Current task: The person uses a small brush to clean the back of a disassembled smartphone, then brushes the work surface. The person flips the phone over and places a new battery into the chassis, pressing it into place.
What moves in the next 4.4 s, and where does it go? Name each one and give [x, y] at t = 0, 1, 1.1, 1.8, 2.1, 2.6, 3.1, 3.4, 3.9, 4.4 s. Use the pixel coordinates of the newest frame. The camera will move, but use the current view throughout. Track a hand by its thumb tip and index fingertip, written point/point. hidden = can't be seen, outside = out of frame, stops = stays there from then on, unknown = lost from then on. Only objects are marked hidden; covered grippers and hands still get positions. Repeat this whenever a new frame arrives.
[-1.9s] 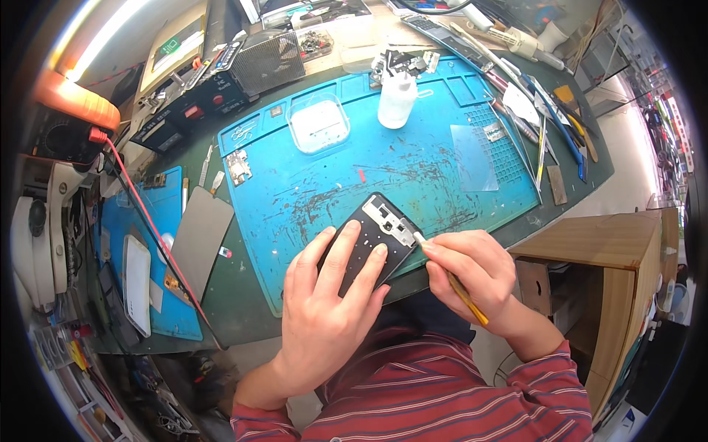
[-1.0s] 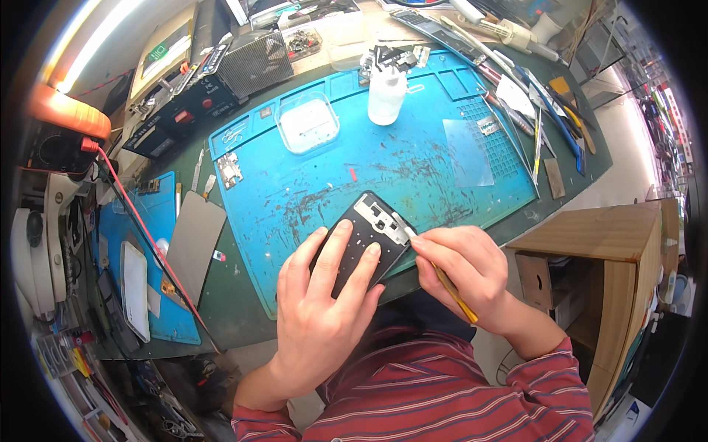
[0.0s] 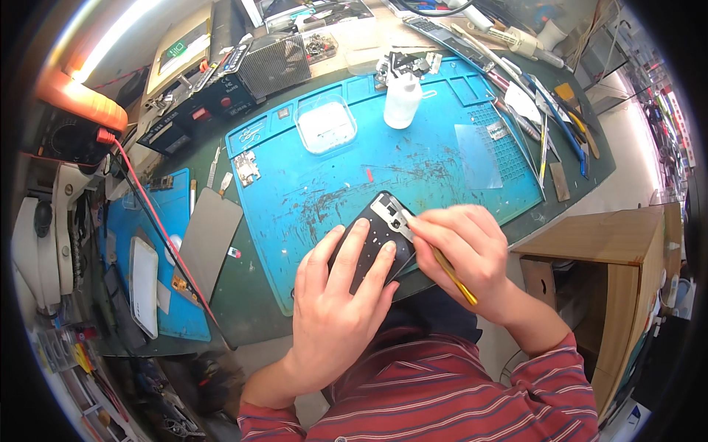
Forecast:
gold-handled scraper knife: [437, 255] [434, 248] [434, 248] [439, 252] [436, 246] [452, 219] [470, 223] [468, 224] [478, 237] [474, 241]
right hand: [422, 239]/[419, 225] [416, 237]/[413, 220] [419, 239]/[416, 223] [424, 241]/[419, 225] [415, 232]/[411, 215] [429, 220]/[419, 203] [451, 228]/[438, 215] [450, 229]/[437, 218] [457, 239]/[447, 226] [452, 241]/[443, 225]

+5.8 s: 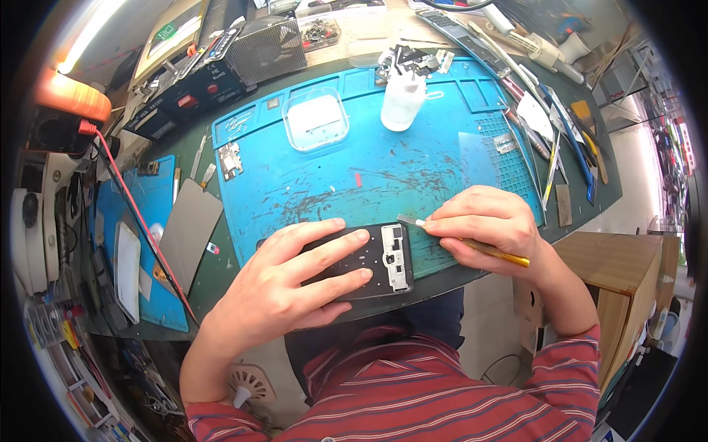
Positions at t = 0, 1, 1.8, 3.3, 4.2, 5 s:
gold-handled scraper knife: [465, 241] [469, 253] [470, 242] [461, 242] [467, 241] [448, 243]
right hand: [444, 241]/[434, 228] [447, 250]/[438, 240] [445, 244]/[432, 233] [441, 242]/[423, 234] [445, 238]/[428, 232] [429, 243]/[409, 233]

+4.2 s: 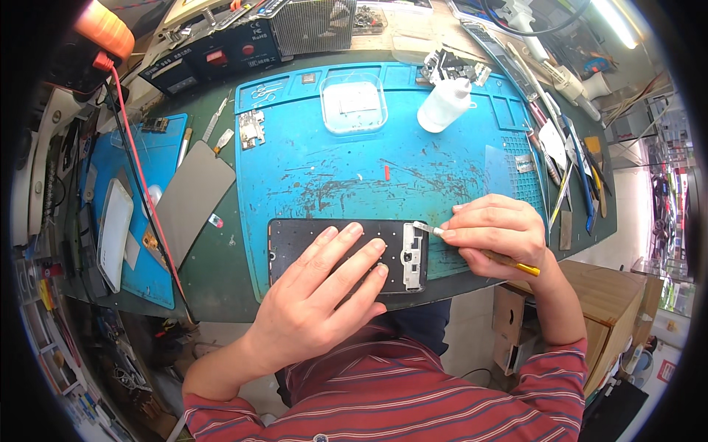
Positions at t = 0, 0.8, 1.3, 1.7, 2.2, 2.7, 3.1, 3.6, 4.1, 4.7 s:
black smartphone chassis: [345, 256] [344, 252] [343, 249] [345, 246] [339, 244] [343, 243] stops
gold-handled scraper knife: [479, 250] [462, 249] [432, 242] [411, 237] [409, 236] [400, 233] [397, 234] [374, 229] [374, 228] [388, 232]
right hand: [457, 243]/[445, 235] [441, 246]/[427, 234] [413, 241]/[395, 229] [389, 236]/[372, 222] [382, 236]/[362, 224] [372, 235]/[350, 221] [371, 235]/[347, 220] [358, 233]/[333, 218] stops

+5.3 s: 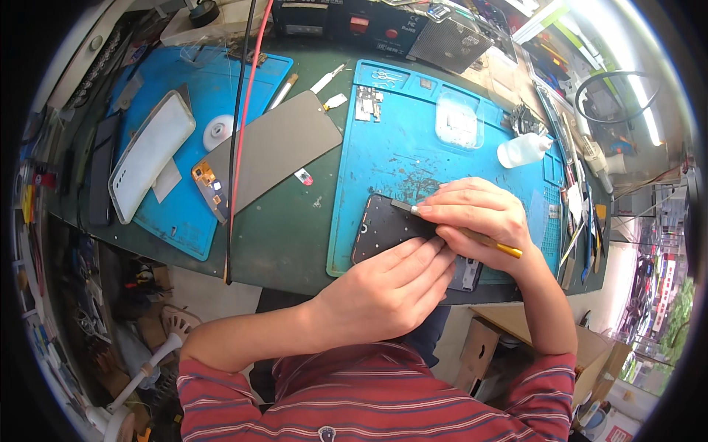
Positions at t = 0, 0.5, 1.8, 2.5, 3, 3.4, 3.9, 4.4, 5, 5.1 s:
black smartphone chassis: [413, 236] [412, 234] [414, 237] [413, 235] [414, 235] [422, 204] [440, 200] [429, 261] [423, 267] [420, 268]
gold-handled scraper knife: [460, 230] [492, 245] [443, 224] [462, 230] [482, 240] [563, 283] [551, 292] [548, 294] [505, 271] [500, 274]
left hand: [428, 289]/[442, 265] [429, 284]/[442, 263] [424, 285]/[442, 262] [427, 280]/[443, 257] [427, 281]/[445, 258] [423, 279]/[466, 233] [409, 227]/[452, 157] [407, 287]/[453, 283] [412, 348]/[440, 284] [412, 347]/[438, 287]
right hand: [432, 226]/[419, 208] [464, 238]/[456, 222] [421, 223]/[408, 204] [439, 228]/[428, 211] [460, 237]/[450, 221] [546, 272]/[543, 259] [541, 281]/[541, 269] [536, 281]/[539, 268] [486, 263]/[494, 245] [482, 263]/[492, 245]

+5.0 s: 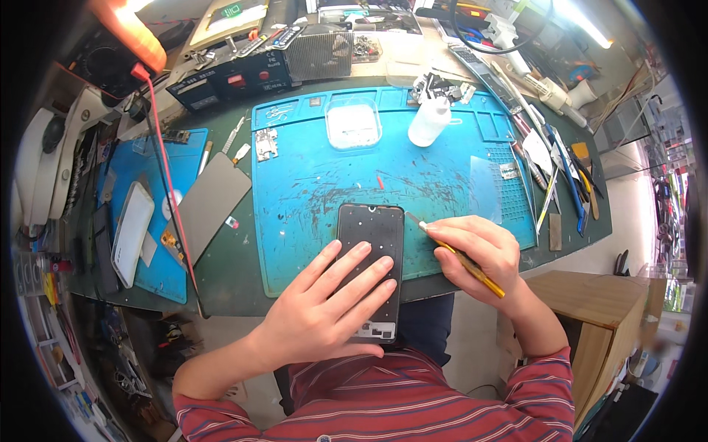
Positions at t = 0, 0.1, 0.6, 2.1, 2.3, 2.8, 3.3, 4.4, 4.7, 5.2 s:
gold-handled scraper knife: [456, 254] [451, 259] [449, 263] [448, 257] [454, 255] [455, 238] [447, 235] [443, 235] stops
right hand: [435, 251]/[431, 231] [431, 252]/[427, 232] [431, 255]/[426, 234] [432, 248]/[423, 231] [433, 249]/[424, 231] [438, 239]/[426, 222] [431, 236]/[418, 221] [424, 236]/[408, 219] stops

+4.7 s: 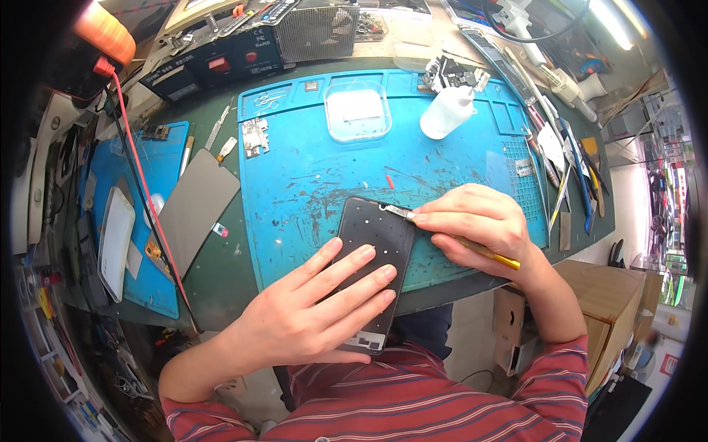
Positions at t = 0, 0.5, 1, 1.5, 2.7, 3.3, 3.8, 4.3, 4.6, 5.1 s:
gold-handled scraper knife: [454, 236] [452, 238] [453, 240] [436, 229] [453, 244] [453, 243] [449, 242] [440, 241] stops
right hand: [435, 237]/[422, 220] [431, 239]/[418, 222] [430, 242]/[418, 220] [412, 261]/[390, 206] [434, 247]/[424, 226] [434, 242]/[420, 225] [428, 244]/[415, 224] [421, 243]/[406, 221] stops

